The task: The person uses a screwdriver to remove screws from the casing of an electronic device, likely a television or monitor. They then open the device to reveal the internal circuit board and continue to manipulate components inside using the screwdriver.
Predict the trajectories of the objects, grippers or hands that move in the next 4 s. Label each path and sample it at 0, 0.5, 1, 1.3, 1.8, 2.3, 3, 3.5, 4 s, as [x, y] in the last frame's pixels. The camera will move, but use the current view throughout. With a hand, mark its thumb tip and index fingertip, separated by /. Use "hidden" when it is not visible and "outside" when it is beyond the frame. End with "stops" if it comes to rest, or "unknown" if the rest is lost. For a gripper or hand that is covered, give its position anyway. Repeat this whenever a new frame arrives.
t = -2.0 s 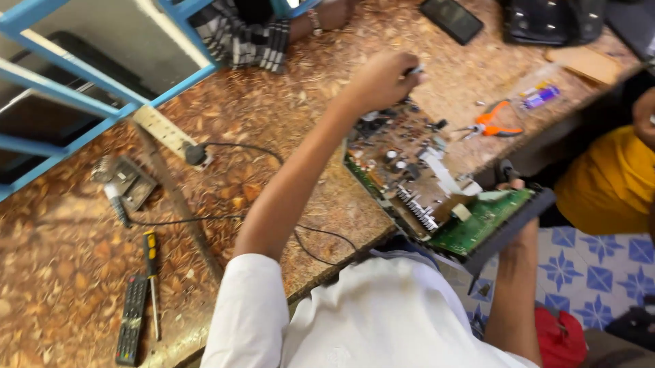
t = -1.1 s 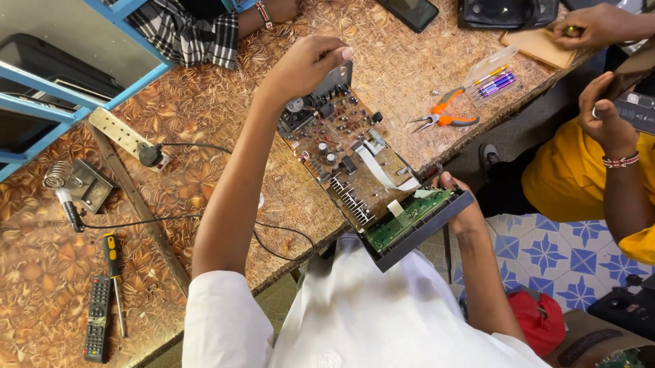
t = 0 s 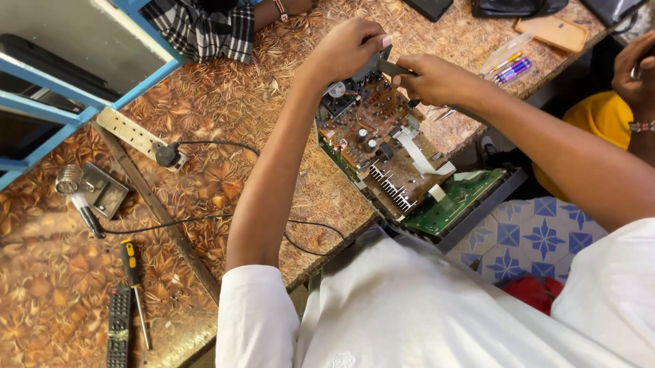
flat metal file: [435, 92] [451, 128] [446, 131] [438, 139] [429, 143] [420, 144] [428, 148] [431, 146] [435, 141]
left hand: [388, 38]/[376, 54] [380, 41]/[368, 60] [375, 44]/[370, 63] [378, 43]/[366, 63] [378, 42]/[369, 65] [370, 46]/[369, 63] [370, 50]/[370, 64] [371, 46]/[377, 48] [371, 47]/[373, 62]
right hand: [397, 82]/[400, 92] [397, 90]/[391, 94] [395, 65]/[376, 79] [387, 68]/[384, 76] [383, 62]/[381, 67] [378, 64]/[376, 72] [377, 63]/[378, 79] [379, 61]/[384, 76] [380, 62]/[386, 72]

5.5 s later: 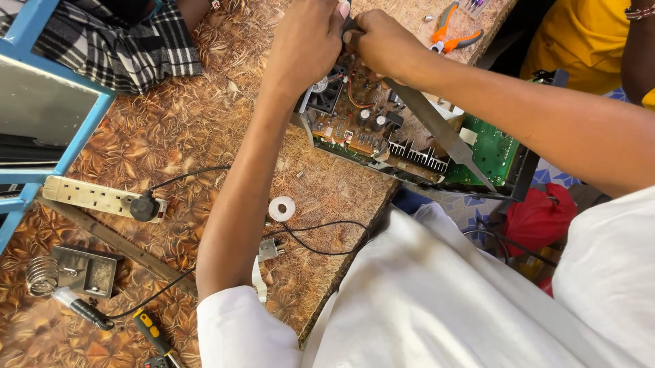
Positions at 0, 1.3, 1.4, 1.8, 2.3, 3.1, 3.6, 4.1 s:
flat metal file: [425, 112] [442, 103] [440, 103] [441, 100] [452, 95] [465, 100] [481, 33] hidden
left hand: [336, 9]/outside [345, 10]/[347, 10] [343, 11]/outside [343, 10]/[345, 13] [346, 8]/[344, 28] [345, 18]/[345, 28] unknown
right hand: [352, 33]/[355, 50] [359, 28]/[366, 49] [357, 29]/[365, 50] [351, 29]/[364, 40] [351, 27]/[362, 33] [360, 58]/[356, 53] [389, 35]/[385, 38] [374, 36]/[374, 47]

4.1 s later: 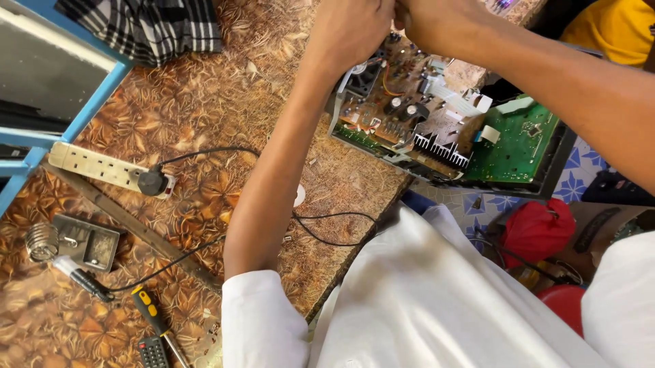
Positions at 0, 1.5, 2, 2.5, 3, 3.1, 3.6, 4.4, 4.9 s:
opened electronic device with circuit boards: [445, 118] [438, 110] [435, 110] [429, 110] [408, 117] [404, 125] [395, 148] [398, 140] [391, 132]
flat metal file: hidden [475, 19] [530, 4] [539, 73] [514, 129] [503, 138] [489, 134] [491, 141] [503, 118]
left hand: [388, 2]/[376, 6] outside/[376, 23] outside/[380, 4] outside outside outside [421, 6]/outside [410, 51]/[398, 6] [484, 58]/[473, 40]
right hand: [406, 25]/[405, 37] [390, 14]/[400, 37] outside/[461, 13] [516, 40]/[506, 61] [496, 92]/[474, 113] [489, 103]/[469, 124] [479, 111]/[459, 129] [474, 115]/[455, 129] [488, 90]/[470, 108]

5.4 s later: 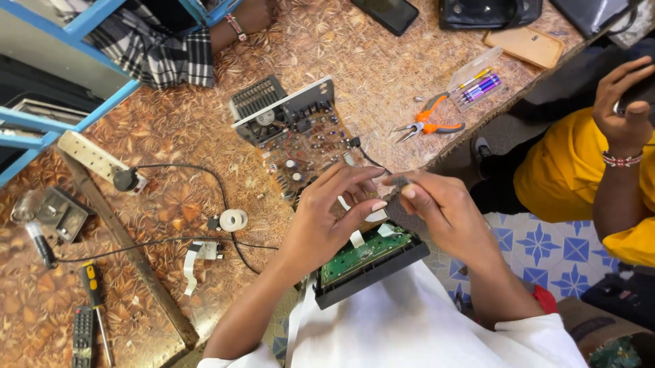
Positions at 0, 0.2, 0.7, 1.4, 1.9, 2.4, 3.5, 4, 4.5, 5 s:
flat metal file: [414, 220] [401, 243] [433, 187] outside outside outside outside outside outside outside
left hand: [382, 201]/[382, 170] [353, 244]/[349, 208] [260, 367]/[253, 329] outside outside outside outside outside outside outside
right hand: [408, 180]/[387, 187] [391, 219]/[362, 207] [435, 196]/[409, 183] outside outside outside outside outside outside outside

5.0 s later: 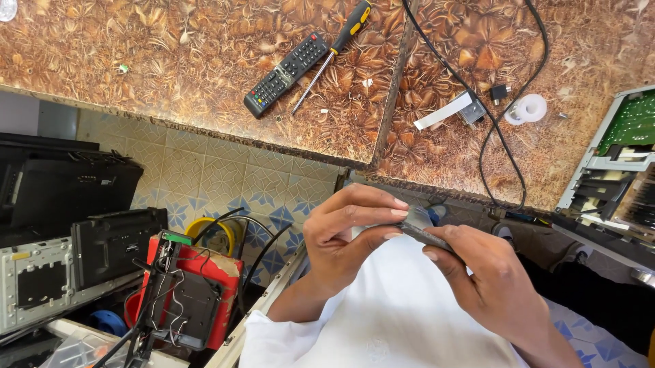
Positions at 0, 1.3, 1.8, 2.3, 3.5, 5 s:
flat metal file: [452, 250] [462, 223] [469, 217] [472, 208] [479, 231] [466, 238]
left hand: [395, 229]/[398, 216] [369, 153]/[382, 159] [365, 122]/[357, 116] [398, 152]/[405, 136] [429, 218]/[438, 198] [411, 225]/[423, 213]
right hand: [429, 256]/[426, 232] [438, 226]/[438, 229] [449, 210]/[445, 216] [448, 195]/[454, 218] [453, 223]/[444, 242] [440, 235]/[420, 224]

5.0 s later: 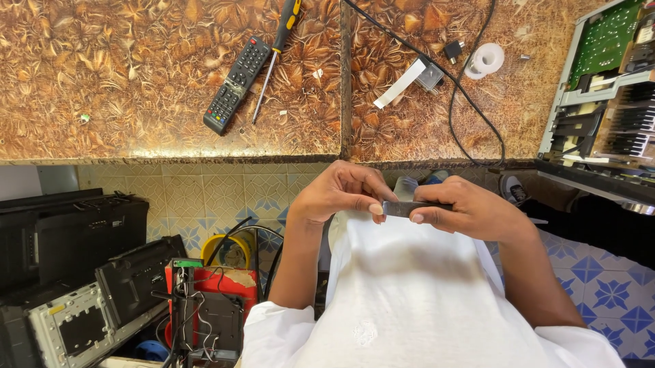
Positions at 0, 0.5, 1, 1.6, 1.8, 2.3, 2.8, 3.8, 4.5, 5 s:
opened electronic device with circuit boards: [616, 107] [616, 107] [616, 107] [616, 107] [616, 107] [616, 107] [616, 107] [640, 102] [645, 104] [649, 100]
flat metal file: [440, 212] [441, 207] [441, 203] [501, 211] [525, 223] outside outside outside outside outside
left hand: [380, 212]/[390, 198] [383, 198]/[391, 191] [385, 179]/[390, 178] [439, 174]/[426, 125] [477, 186]/[476, 148] [485, 120]/[481, 124] outside outside outside outside
right hand: [414, 214]/[394, 208] [414, 208]/[402, 215] [412, 204]/[415, 218] [450, 178]/[462, 192] [490, 187]/[490, 197] outside outside outside outside outside

